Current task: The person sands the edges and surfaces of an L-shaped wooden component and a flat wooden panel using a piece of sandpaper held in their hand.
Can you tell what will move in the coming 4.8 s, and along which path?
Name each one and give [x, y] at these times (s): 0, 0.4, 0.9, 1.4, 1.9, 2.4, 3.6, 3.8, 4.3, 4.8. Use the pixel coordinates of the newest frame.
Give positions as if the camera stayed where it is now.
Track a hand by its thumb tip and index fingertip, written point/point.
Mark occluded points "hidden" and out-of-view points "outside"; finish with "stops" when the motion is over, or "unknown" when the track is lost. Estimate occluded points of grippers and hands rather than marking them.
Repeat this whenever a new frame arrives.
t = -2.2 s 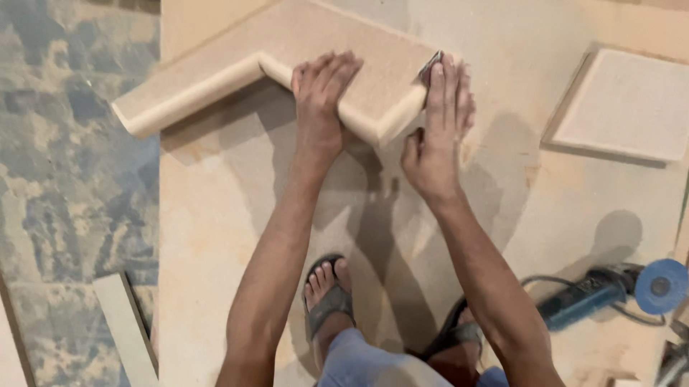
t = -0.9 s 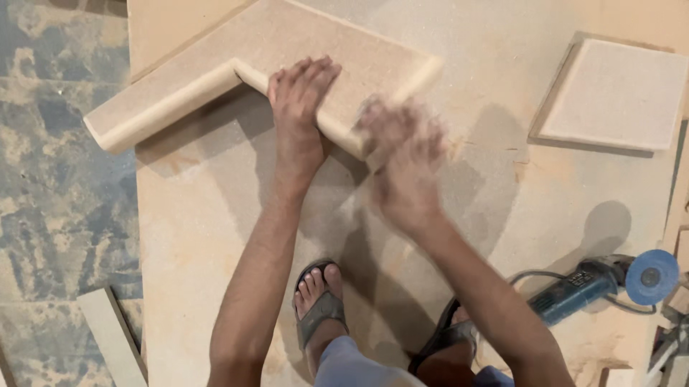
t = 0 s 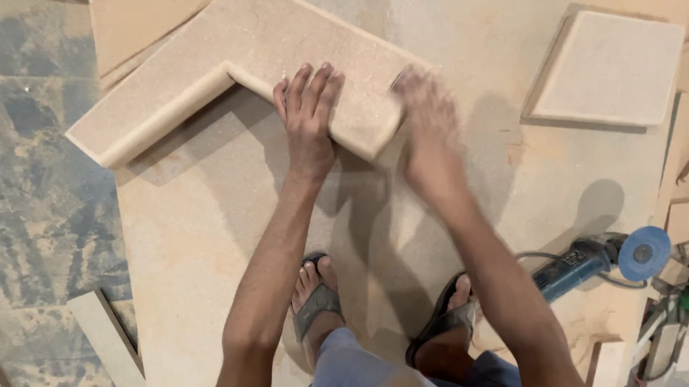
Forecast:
L-shaped wooden piece: [253, 34] [258, 39] [250, 34] [254, 41] [252, 46] [250, 38] [286, 70] [291, 69] [294, 77] [276, 105]
folded dark red sandpaper: [402, 82] [414, 74] [409, 67] [355, 139] [399, 68] [378, 85] [441, 141] [438, 142] [448, 131] [467, 83]
left hand: [326, 103]/[338, 75] [332, 112]/[335, 84] [324, 105]/[332, 75] [325, 94]/[330, 69] [322, 98]/[326, 65] [326, 99]/[321, 62] [353, 150]/[367, 117] [369, 157]/[367, 118] [353, 169]/[374, 119] [138, 66]/[121, 80]
right hand: [424, 146]/[394, 85] [429, 140]/[414, 74] [409, 143]/[404, 81] [388, 179]/[377, 130] [403, 129]/[406, 74] [396, 100]/[394, 73] [432, 135]/[423, 122] [407, 155]/[420, 125] [429, 115]/[424, 108] [464, 143]/[467, 106]

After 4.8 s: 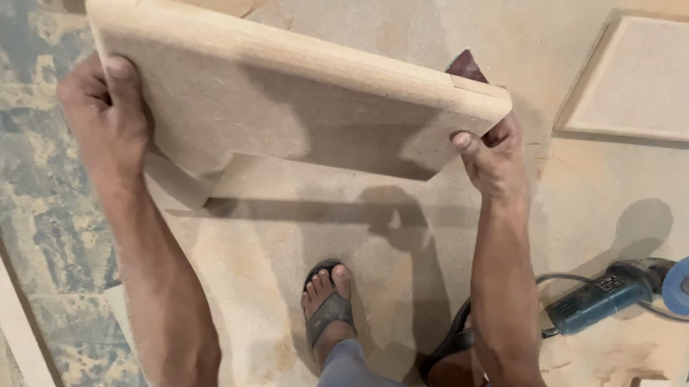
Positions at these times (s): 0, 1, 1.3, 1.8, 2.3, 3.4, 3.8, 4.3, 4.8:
L-shaped wooden piece: [253, 102] [275, 55] [274, 60] [267, 60] [283, 64] [272, 59] [270, 83] [287, 76] [271, 71]
folded dark red sandpaper: [467, 69] [374, 10] [407, 14] [288, 4] [339, 22] outside [257, 22] [385, 21] [299, 12]
left hand: [119, 71]/[119, 83] [193, 40]/[217, 68] [194, 45]/[214, 69] [208, 39]/[227, 59] [206, 41]/[223, 62] [208, 59]/[221, 65] [217, 73]/[233, 82] [206, 68]/[218, 68] [200, 64]/[216, 72]
right hand: [462, 138]/[471, 94] [331, 77]/[369, 7] [361, 63]/outside [267, 77]/[292, 4] [303, 80]/[329, 4] [284, 76]/[311, 1] [273, 86]/[284, 15] [371, 70]/[396, 4] [272, 102]/[306, 28]

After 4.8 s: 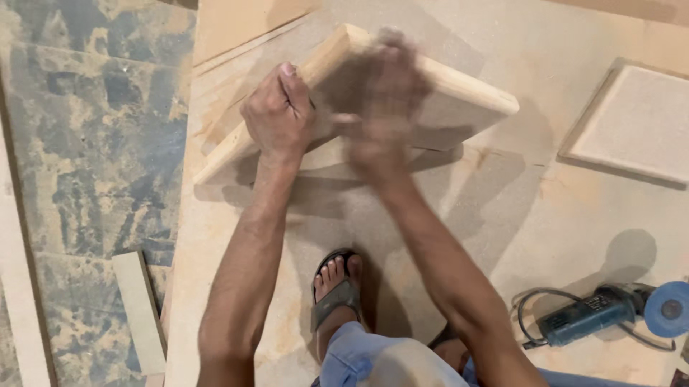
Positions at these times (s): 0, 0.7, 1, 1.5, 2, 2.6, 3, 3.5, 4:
L-shaped wooden piece: [342, 86] [323, 83] [387, 93] [341, 87] [334, 82] [342, 87] [392, 86] [332, 96] [317, 93]
folded dark red sandpaper: [385, 45] [332, 35] [327, 50] [433, 63] [348, 34] [403, 52] [332, 42] [396, 77] [325, 40]
left hand: [291, 69]/[297, 78] [292, 60]/[298, 83] [298, 65]/[300, 87] [284, 66]/[293, 80] [292, 71]/[300, 80] [283, 72]/[288, 85] [284, 73]/[289, 95] [275, 76]/[280, 96] [280, 80]/[286, 99]
right hand: [344, 109]/[387, 57] [324, 101]/[360, 53] [320, 117]/[355, 68] [404, 96]/[441, 41] [334, 100]/[360, 46] [348, 104]/[400, 51] [305, 116]/[336, 62] [360, 126]/[402, 74] [313, 114]/[343, 57]

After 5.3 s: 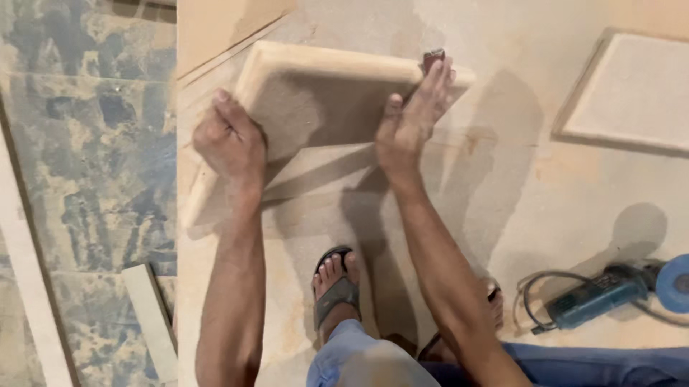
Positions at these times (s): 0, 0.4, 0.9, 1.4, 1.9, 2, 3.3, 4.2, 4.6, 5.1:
L-shaped wooden piece: [291, 105] [285, 102] [277, 102] [296, 114] [279, 114] [293, 119] [303, 114] [292, 97] [289, 97] [285, 103]
folded dark red sandpaper: [433, 61] [364, 44] [315, 48] [417, 56] [291, 65] [349, 66] [426, 54] [364, 38] [359, 48] [276, 58]
left hand: [222, 94]/[236, 113] [218, 94]/[237, 118] [223, 98]/[241, 118] [226, 113]/[241, 127] [236, 114]/[253, 133] [233, 116]/[248, 134] [270, 114]/[274, 121] [232, 75]/[253, 102] [231, 74]/[252, 101] [244, 83]/[263, 107]
right hand: [375, 93]/[402, 52] [332, 97]/[357, 57] [295, 112]/[321, 65] [370, 88]/[403, 48] [289, 134]/[325, 80] [332, 116]/[366, 66] [401, 90]/[445, 51] [321, 89]/[346, 28] [328, 103]/[352, 41] [284, 111]/[302, 52]

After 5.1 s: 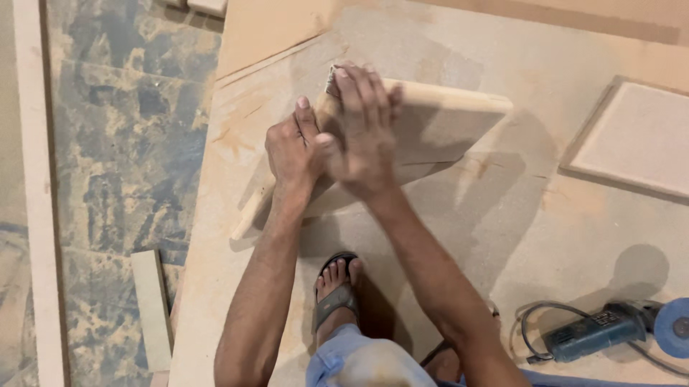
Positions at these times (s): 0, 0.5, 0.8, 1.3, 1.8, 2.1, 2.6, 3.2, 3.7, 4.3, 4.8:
L-shaped wooden piece: [334, 120] [347, 124] [347, 126] [386, 126] [346, 133] [340, 136] [334, 132] [329, 133] [333, 137] [331, 130] [331, 113]
folded dark red sandpaper: [336, 82] [418, 88] [413, 86] [323, 92] [438, 99] [397, 110] [447, 101] [430, 104] [469, 104] [486, 104] [424, 86]
left hand: [304, 99]/[312, 122] [302, 103]/[308, 129] [300, 105]/[306, 129] [303, 109]/[314, 134] [299, 114]/[305, 139] [292, 117]/[305, 129] [282, 109]/[289, 127] [276, 112]/[287, 124] [275, 119]/[287, 124] [272, 98]/[274, 134] [279, 74]/[283, 104]
right hand: [335, 127]/[358, 79] [371, 126]/[412, 79] [374, 123]/[406, 73] [324, 148]/[349, 95] [409, 128]/[440, 93] [391, 150]/[404, 113] [439, 128]/[449, 100] [433, 125]/[449, 101] [460, 108]/[474, 91] [461, 106]/[493, 92] [381, 125]/[427, 99]

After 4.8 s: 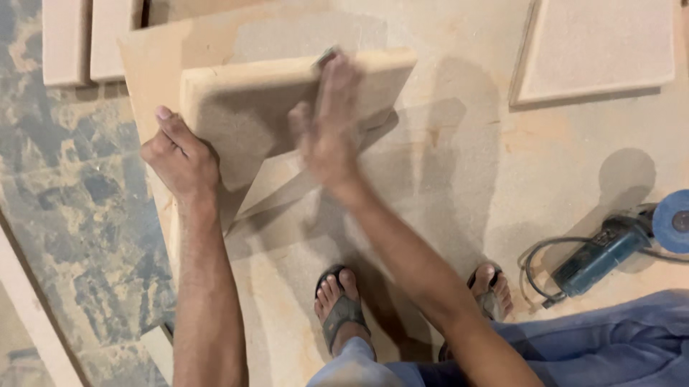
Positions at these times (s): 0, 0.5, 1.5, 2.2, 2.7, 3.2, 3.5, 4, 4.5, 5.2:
L-shaped wooden piece: [242, 124] [240, 125] [252, 145] [261, 151] [270, 151] [275, 156] [282, 165] [280, 166] [271, 163] [273, 159]
folded dark red sandpaper: [328, 60] [410, 48] [335, 54] [381, 42] [344, 62] [385, 36] [389, 44] [365, 56] [363, 56] [322, 84]
left hand: [163, 107]/[191, 132] [159, 112]/[187, 132] [174, 151]/[209, 178] [189, 163]/[222, 187] [202, 172]/[229, 188] [213, 184]/[236, 182] [216, 192]/[237, 188] [215, 189]/[237, 200] [203, 183]/[228, 195] [206, 184]/[231, 200]
right hand: [302, 116]/[337, 73] [370, 70]/[406, 40] [324, 82]/[359, 46] [365, 63]/[380, 33] [359, 79]/[358, 56] [387, 50]/[390, 28] [389, 52]/[385, 39] [371, 84]/[378, 59] [383, 67]/[393, 40] [346, 110]/[342, 73]

